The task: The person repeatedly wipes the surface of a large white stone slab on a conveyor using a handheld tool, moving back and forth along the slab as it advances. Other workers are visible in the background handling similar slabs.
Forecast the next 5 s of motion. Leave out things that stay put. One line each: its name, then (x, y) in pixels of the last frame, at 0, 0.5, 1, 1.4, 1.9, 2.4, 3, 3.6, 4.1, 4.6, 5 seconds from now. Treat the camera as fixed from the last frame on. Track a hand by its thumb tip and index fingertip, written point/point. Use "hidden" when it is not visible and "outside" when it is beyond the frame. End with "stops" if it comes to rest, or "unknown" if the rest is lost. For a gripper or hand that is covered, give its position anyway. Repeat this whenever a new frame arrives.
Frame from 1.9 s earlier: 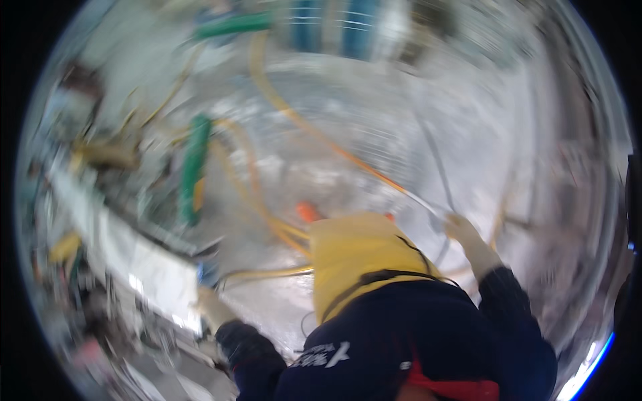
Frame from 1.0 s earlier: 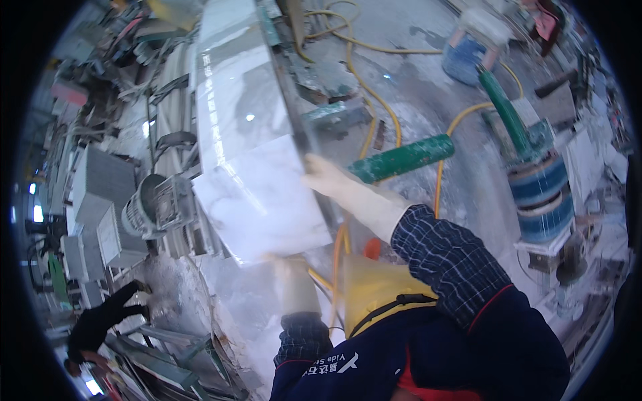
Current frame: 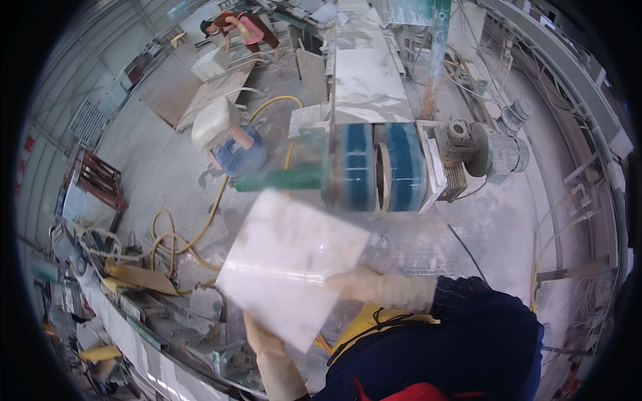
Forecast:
white marble tile: (291, 269) (382, 167) (378, 167) (372, 159) (368, 147) (368, 147) (358, 134) stops
left hand: (246, 306)/(260, 294) (269, 286)/(273, 281) (253, 300)/(259, 296) (252, 301)/(257, 297) (249, 330)/(254, 326) (255, 335)/(260, 331) (283, 347)/(286, 342) outside outside outside outside
right hand: (327, 291)/(316, 289) (388, 206)/(380, 202) (380, 214)/(375, 209) (376, 202)/(374, 197) (381, 183)/(380, 176) (381, 182)/(380, 176) (376, 197)/(375, 212) (378, 228)/(380, 233) (346, 259)/(350, 255) (333, 268)/(334, 267) (335, 268)/(337, 265)

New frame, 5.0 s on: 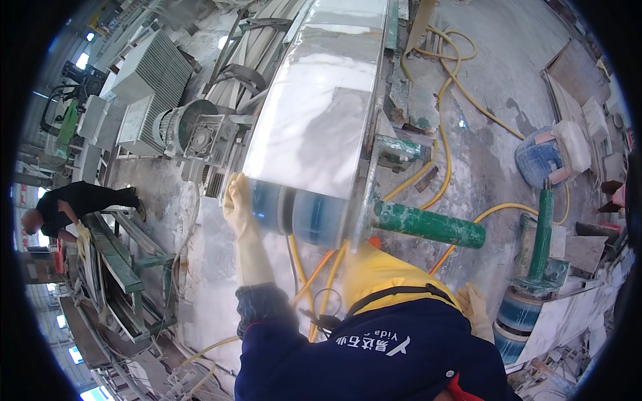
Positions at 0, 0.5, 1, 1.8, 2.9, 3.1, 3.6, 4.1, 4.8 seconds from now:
left hand: (233, 185)/(235, 176) (320, 175)/(325, 162) (465, 178)/(464, 169) (412, 220)/(409, 219) (408, 200)/(407, 198) (403, 197)/(402, 195) (400, 190)/(399, 188) (392, 185)/(391, 182) (309, 165)/(314, 158)
right hand: (469, 287)/(467, 284) (464, 288)/(462, 284) (447, 307)/(446, 304) (453, 278)/(447, 278) (447, 283)/(445, 282) (447, 275)/(444, 275) (441, 267)/(439, 265) (437, 274)/(435, 273) (451, 275)/(448, 272)

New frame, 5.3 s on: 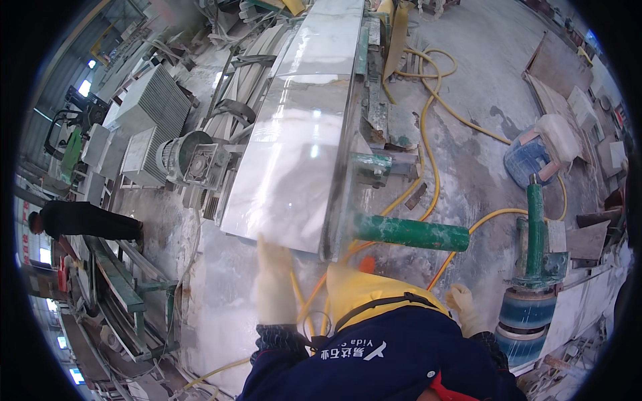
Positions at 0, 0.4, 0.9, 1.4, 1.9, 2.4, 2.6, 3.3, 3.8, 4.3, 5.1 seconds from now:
white marble tile with a gray patch: (284, 182) (249, 178) (475, 198) (571, 326) (547, 349) (552, 348) (550, 345) (560, 347) (561, 346) (554, 339) (560, 337)
left hand: (250, 244)/(249, 226) (261, 218)/(269, 211) (264, 248)/(276, 224) (465, 228)/(464, 237) (453, 222)/(464, 229) (427, 202)/(437, 207) (428, 206)/(439, 210) (409, 203)/(422, 205) (405, 204)/(415, 205) (392, 208)/(406, 210) (352, 192)/(371, 191)
right hand: (451, 289)/(448, 285) (444, 276)/(443, 271) (428, 262)/(418, 249) (480, 303)/(479, 286) (496, 332)/(497, 325) (493, 328)/(495, 322) (492, 323)/(493, 318) (500, 322)/(501, 320) (501, 320)/(502, 320) (499, 319)/(502, 315) (514, 335)/(512, 326)

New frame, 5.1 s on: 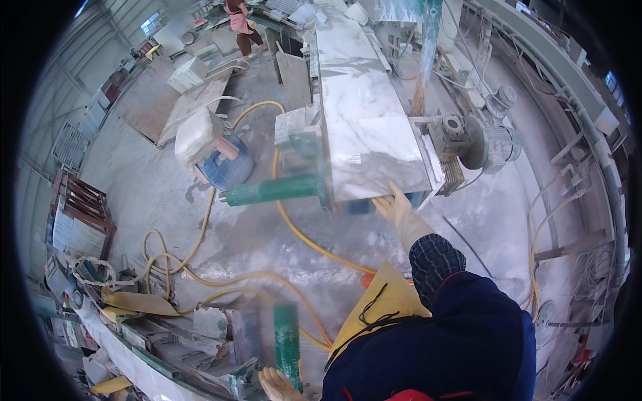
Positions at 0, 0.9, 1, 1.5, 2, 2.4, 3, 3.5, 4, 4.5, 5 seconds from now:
white marble tile with a gray patch: (374, 160) (324, 220) stops
left hand: (270, 380)/(265, 368) outside outside outside outside outside outside outside outside outside outside
right hand: (391, 183)/(383, 185) (345, 266)/(342, 260) (339, 269)/(335, 263) (333, 250)/(334, 249) (322, 258)/(324, 255) (322, 262)/(324, 259) (322, 269)/(323, 266) (322, 270)/(323, 267) (318, 273)/(320, 270) (313, 276)/(314, 275) (312, 278)/(314, 277)

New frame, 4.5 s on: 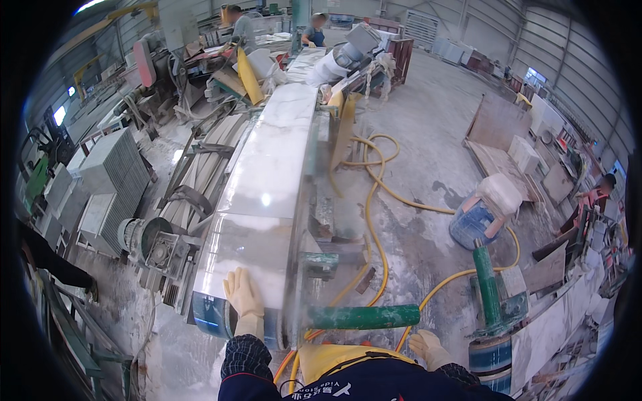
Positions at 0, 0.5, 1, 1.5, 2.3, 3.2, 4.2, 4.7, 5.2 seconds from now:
gray and white marble tile: (244, 257) (244, 257) (244, 257) (244, 257) (244, 257) (244, 257) (244, 257) (256, 281) (307, 316)
left hand: (252, 282)/(245, 271) (252, 285)/(246, 274) (251, 288)/(245, 278) (249, 292)/(245, 282) (249, 297)/(246, 287) (247, 303)/(244, 292) (231, 333)/(223, 329) (205, 308)/(220, 298) (201, 317)/(206, 298)
right hand: (422, 330)/(418, 330) (419, 330)/(416, 330) (418, 331)/(414, 330) (419, 329)/(415, 330) (417, 327)/(412, 328) (416, 329)/(411, 331) (408, 333)/(406, 337) (401, 339)/(401, 337) (402, 344)/(402, 339)

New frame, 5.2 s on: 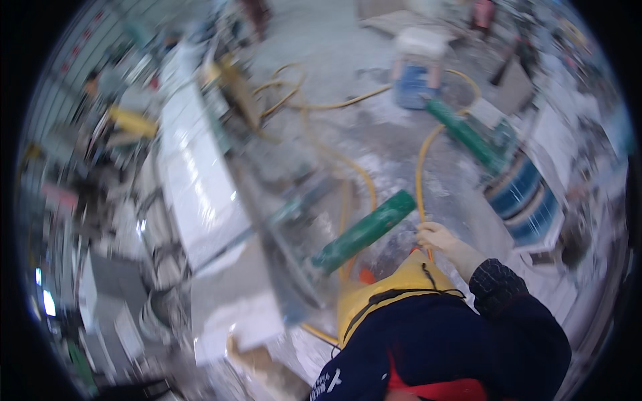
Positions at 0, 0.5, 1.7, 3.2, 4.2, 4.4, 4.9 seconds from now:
gray and white marble tile: (236, 301) (427, 233) (557, 201) (549, 189) (544, 185) (538, 187) (544, 183)
left hand: (231, 341)/(226, 321) (297, 276)/(307, 241) (496, 196)/(495, 198) (497, 182)/(495, 183) (483, 178)/(482, 177) (391, 175)/(392, 172) (285, 236)/(274, 230)
right hand: (419, 233)/(415, 229) (389, 220)/(358, 218) (508, 237)/(501, 230) (498, 228)/(498, 221) (506, 219)/(501, 217) (499, 219)/(502, 217) (517, 217)/(509, 214)

